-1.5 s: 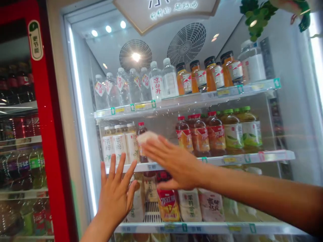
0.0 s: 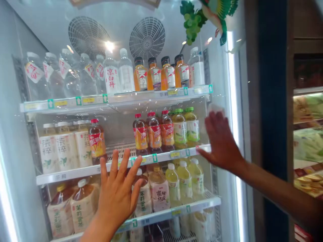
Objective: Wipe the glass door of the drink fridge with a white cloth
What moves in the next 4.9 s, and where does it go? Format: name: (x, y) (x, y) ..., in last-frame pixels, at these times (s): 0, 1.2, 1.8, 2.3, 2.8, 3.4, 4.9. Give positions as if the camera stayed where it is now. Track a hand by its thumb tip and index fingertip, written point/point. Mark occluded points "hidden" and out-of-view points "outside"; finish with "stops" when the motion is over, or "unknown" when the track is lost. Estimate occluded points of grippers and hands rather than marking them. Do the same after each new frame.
white cloth: (216, 115) (159, 180) (95, 232) (108, 199) (187, 162) (241, 204) (250, 187)
left hand: (141, 180)/(142, 159) outside/(111, 228) outside/(48, 228) outside/(61, 234) (147, 217)/(145, 201) (188, 205)/(197, 190) (201, 209)/(216, 195)
right hand: (189, 157)/(199, 128) (135, 218)/(148, 195) outside/(77, 227) (87, 234)/(96, 206) (165, 196)/(179, 176) (214, 204)/(228, 187) (228, 211)/(238, 184)

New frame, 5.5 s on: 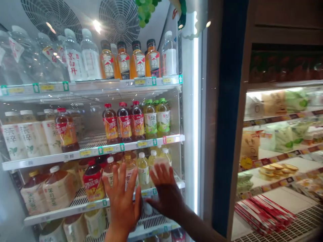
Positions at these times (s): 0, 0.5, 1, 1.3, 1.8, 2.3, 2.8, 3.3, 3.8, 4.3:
white cloth: (161, 166) (110, 165) (75, 134) (61, 153) (73, 139) (115, 142) (115, 175) (118, 148) (140, 153) (166, 177)
left hand: (135, 185)/(136, 171) (89, 184)/(83, 169) (47, 181)/(23, 166) (37, 183)/(13, 170) (49, 181)/(28, 166) (94, 162)/(84, 147) (95, 173)/(86, 159) (97, 183)/(89, 170) (116, 180)/(112, 166) (118, 181)/(115, 170)
right hand: (149, 190)/(155, 163) (100, 199)/(98, 168) (53, 181)/(57, 151) (40, 191)/(42, 161) (53, 179)/(54, 155) (103, 162)/(100, 146) (101, 182)/(104, 164) (96, 183)/(107, 160) (124, 183)/(131, 163) (146, 188)/(155, 168)

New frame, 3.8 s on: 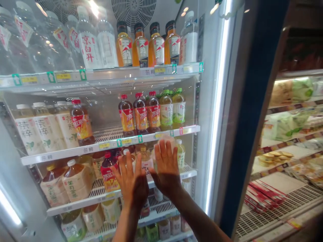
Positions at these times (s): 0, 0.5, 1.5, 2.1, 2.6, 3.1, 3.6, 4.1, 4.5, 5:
white cloth: (166, 144) (193, 166) (164, 153) (146, 169) (114, 162) (92, 150) (101, 143) (140, 134) (176, 132) (171, 150)
left hand: (141, 172)/(141, 158) (143, 172)/(144, 161) (143, 174)/(144, 161) (117, 173)/(116, 159) (76, 174)/(65, 162) (74, 174)/(62, 162) (76, 176)/(63, 163) (112, 160)/(109, 143) (148, 149)/(154, 130) (150, 153)/(153, 136)
right hand: (151, 174)/(159, 154) (172, 178)/(182, 158) (150, 188)/(158, 165) (123, 193)/(134, 163) (88, 193)/(100, 164) (69, 187)/(78, 160) (82, 183)/(88, 158) (123, 168)/(128, 140) (163, 162)/(168, 134) (162, 174)/(163, 148)

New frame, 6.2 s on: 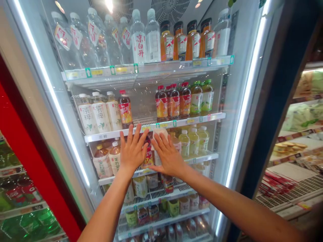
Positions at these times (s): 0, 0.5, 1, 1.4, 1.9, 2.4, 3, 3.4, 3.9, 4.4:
white cloth: (160, 136) (160, 145) (167, 147) (192, 133) (225, 105) (207, 111) (182, 129) (160, 126) (153, 134) (174, 116)
left hand: (147, 143)/(148, 128) (146, 143)/(148, 129) (148, 143)/(152, 128) (178, 135)/(186, 119) unknown
right hand: (148, 167)/(151, 141) (146, 168)/(152, 144) (157, 168)/(160, 143) (178, 151)/(187, 129) (201, 134)/(219, 111) (187, 141)/(203, 118) (162, 146)/(174, 123) (143, 145)/(150, 123) (138, 158)/(144, 133) (153, 144)/(165, 120)

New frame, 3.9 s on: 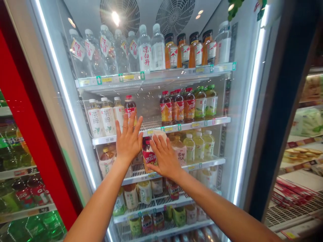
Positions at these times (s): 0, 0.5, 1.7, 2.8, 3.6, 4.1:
white cloth: (159, 137) (180, 120) (233, 110) (173, 119) (138, 151) (169, 168)
left hand: (141, 132)/(142, 116) (142, 132)/(142, 115) (195, 124)/(203, 106) (133, 138)/(133, 122) (117, 161)/(115, 148) (149, 171)/(148, 156)
right hand: (144, 160)/(151, 135) (160, 146)/(171, 123) (212, 132)/(228, 106) (150, 148)/(164, 123) (124, 176)/(130, 155) (155, 179)/(160, 160)

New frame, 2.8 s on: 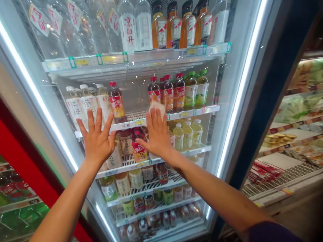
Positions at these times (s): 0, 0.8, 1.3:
white cloth: (157, 110) (124, 144) (155, 159)
left hand: (115, 131)/(112, 113) (101, 155)/(95, 142) (135, 162)/(132, 149)
right hand: (135, 140)/(147, 114) (110, 169)/(114, 148) (142, 169)/(147, 151)

